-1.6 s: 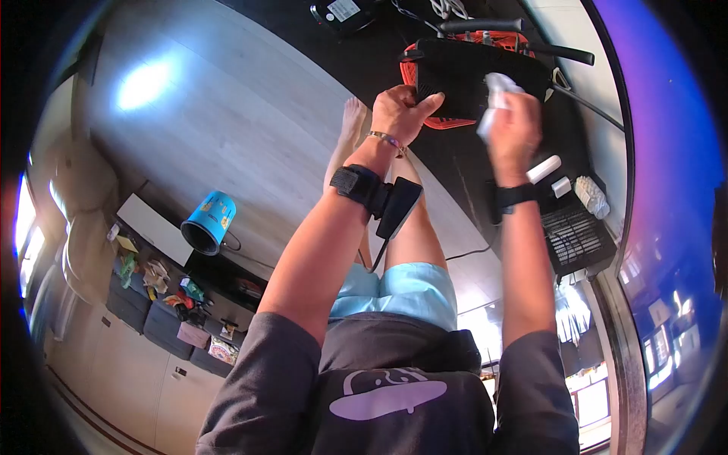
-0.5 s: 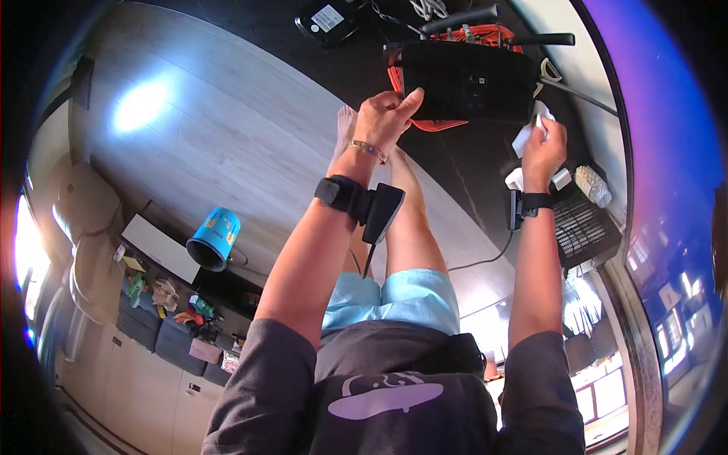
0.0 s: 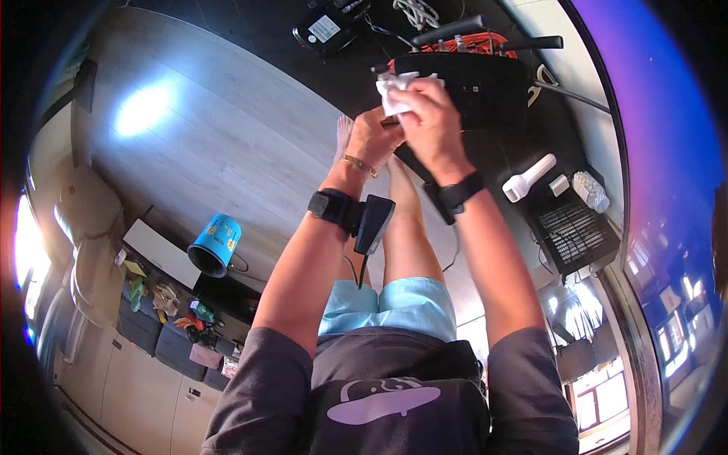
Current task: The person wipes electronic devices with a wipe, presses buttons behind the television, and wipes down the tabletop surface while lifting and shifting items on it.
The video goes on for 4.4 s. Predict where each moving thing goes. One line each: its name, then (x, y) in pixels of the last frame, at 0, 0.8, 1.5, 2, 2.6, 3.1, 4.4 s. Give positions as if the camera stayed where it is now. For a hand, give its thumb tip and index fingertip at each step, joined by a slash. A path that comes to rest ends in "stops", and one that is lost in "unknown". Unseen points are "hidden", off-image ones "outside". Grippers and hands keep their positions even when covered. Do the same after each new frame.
white wipe: (398, 92) (492, 71) (395, 96) (403, 113) (411, 107) (420, 78) (443, 104)
right hand: (407, 105)/(397, 92) (495, 71)/(501, 62) (411, 102)/(400, 90) (417, 125)/(403, 114) (415, 113)/(418, 110) (426, 80)/(427, 74) (455, 100)/(458, 97)

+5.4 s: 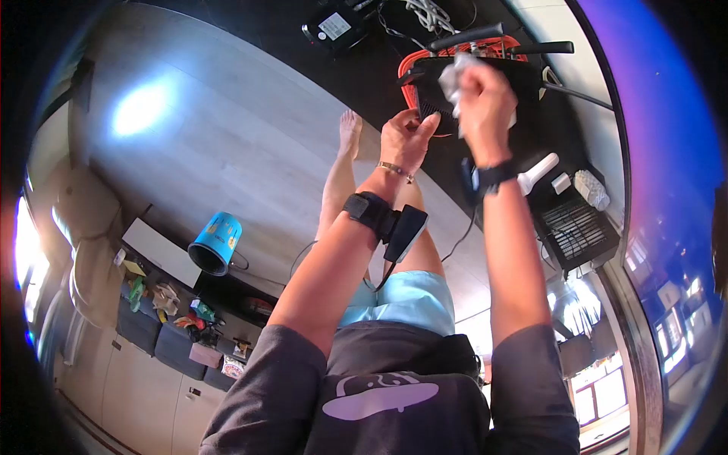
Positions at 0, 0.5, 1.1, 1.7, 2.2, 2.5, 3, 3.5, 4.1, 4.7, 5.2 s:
white wipe: (456, 77) (417, 56) (438, 107) (502, 105) (539, 122) (537, 144) (502, 178) (499, 179) (537, 114) (528, 118) (496, 162)
right hand: (467, 75)/(470, 69) (429, 55)/(427, 49) (444, 109)/(444, 101) (507, 104)/(507, 98) (547, 118)/(547, 113) (554, 135)/(558, 131) (509, 153)/(508, 133) (507, 157)/(506, 135) (544, 127)/(550, 113) (539, 140)/(532, 119) (501, 146)/(491, 106)

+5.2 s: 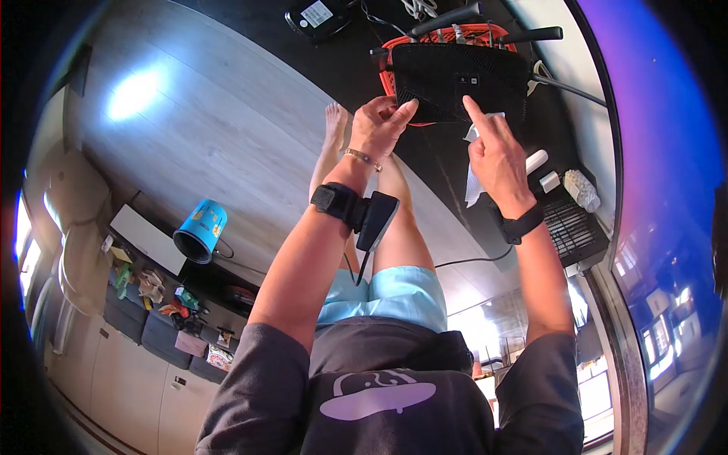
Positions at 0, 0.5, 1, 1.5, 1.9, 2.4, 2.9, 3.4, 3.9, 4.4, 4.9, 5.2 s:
white wipe: (475, 154) (472, 160) (486, 158) (539, 139) (491, 99) (508, 116) (516, 99) (458, 69) (523, 128) (429, 79) (496, 113) (457, 106)
right hand: (483, 137)/(471, 94) (480, 141)/(474, 95) (498, 144)/(503, 103) (559, 128)/(567, 114) (486, 106)/(490, 100) (506, 114)/(508, 111) (523, 88)/(525, 86) (459, 66)/(465, 53) (527, 121)/(532, 111) (432, 78)/(432, 69) (494, 104)/(500, 97) (458, 111)/(460, 102)

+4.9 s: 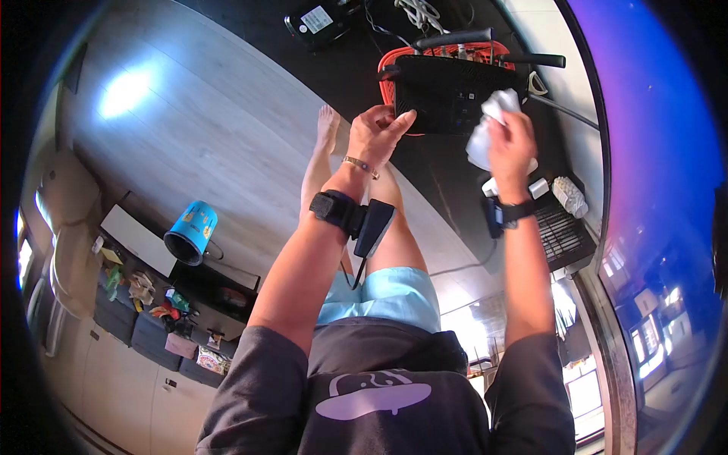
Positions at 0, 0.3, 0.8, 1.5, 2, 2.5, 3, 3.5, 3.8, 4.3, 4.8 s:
black router with antennas: (458, 94) (459, 96) (461, 96) (458, 91) (392, 95) (334, 108) (329, 67) (244, 20) (227, 18) (202, 11) outside
white wipe: (490, 125) (454, 119) (429, 106) (518, 143) (440, 159) (388, 165) (387, 106) (371, 55) (195, 52) (130, 46) (164, 23)
left hand: (411, 113)/(399, 118) (407, 115)/(398, 121) (412, 127)/(408, 116) (408, 92)/(387, 86) (331, 70)/(332, 67) (269, 91)/(248, 67) (266, 102)/(292, 49) (225, 44)/(235, 29) (199, 71)/(215, 43) (162, 72)/(178, 53) (167, 57)/(189, 32)
right hand: (488, 116)/(495, 109) (454, 123)/(456, 115) (432, 107)/(433, 101) (524, 132)/(530, 132) (462, 146)/(455, 142) (391, 145)/(397, 140) (411, 70)/(397, 75) (378, 45)/(390, 44) (201, 65)/(206, 53) (139, 52)/(137, 45) (179, 21)/(176, 7)

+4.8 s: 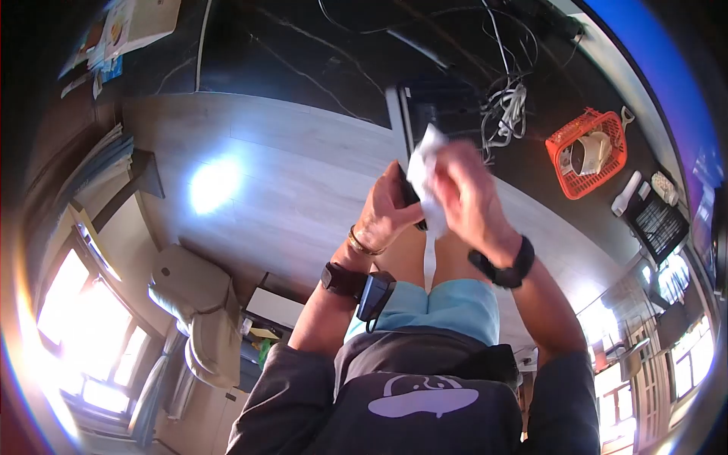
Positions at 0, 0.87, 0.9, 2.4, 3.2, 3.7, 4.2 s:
black router with antennas: (435, 131) (442, 150) (445, 152) (614, 207) (612, 190) (597, 174) (600, 173)
white wipe: (427, 171) (459, 123) (464, 112) hidden (613, 234) (600, 214) (595, 242)
small black set-top box: (484, 124) (484, 124) (484, 124) (484, 124) (485, 122) (489, 140) (497, 172)
left hand: (426, 198)/(422, 165) (435, 198)/(425, 163) (439, 199)/(429, 165) (600, 241)/(609, 211) (498, 132)/(460, 89) (498, 136)/(476, 126) (495, 149)/(487, 141)
right hand: (442, 169)/(440, 157) (464, 130)/(465, 125) (471, 114)/(471, 109) (624, 225)/(608, 203) (627, 205)/(617, 192) (616, 184)/(607, 173) (617, 240)/(611, 236)

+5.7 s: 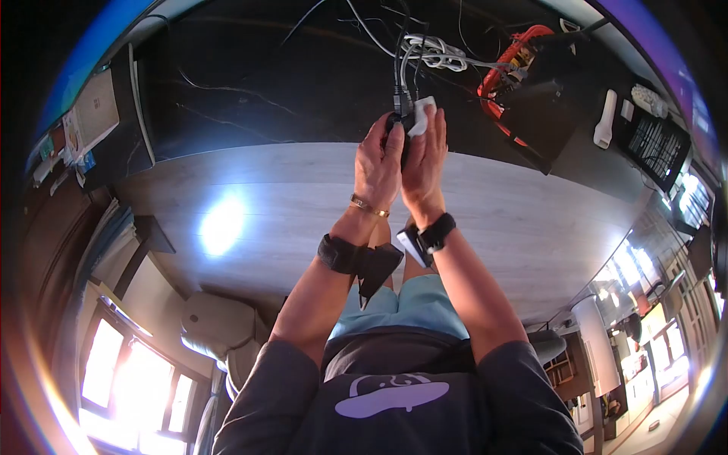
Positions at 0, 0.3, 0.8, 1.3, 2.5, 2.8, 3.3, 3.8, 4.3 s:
black router with antennas: (546, 102) (546, 102) (546, 102) (546, 102) (546, 102) (546, 102) (553, 101) (573, 122) (571, 118)
white wipe: (422, 115) (433, 184) (404, 134) (417, 113) (446, 125) (467, 182) (540, 183) (574, 203) (547, 195)
small black set-top box: (400, 139) (411, 146) (392, 146) (396, 151) (400, 158) (396, 156) (436, 136) (504, 139) (510, 84)
left hand: (400, 122)/(399, 112) (378, 116)/(390, 106) (371, 101)/(416, 112) (367, 107)/(413, 108) (349, 114)/(423, 120) (348, 112)/(424, 119) (387, 91)/(442, 103) (493, 138)/(483, 125) (520, 92)/(499, 70)
right hand: (416, 130)/(429, 103) (446, 119)/(416, 114) (406, 151)/(413, 113) (417, 139)/(412, 111) (455, 163)/(445, 144) (481, 171)/(476, 163) (579, 151)/(557, 148) (586, 165)/(573, 160) (562, 159)/(549, 151)

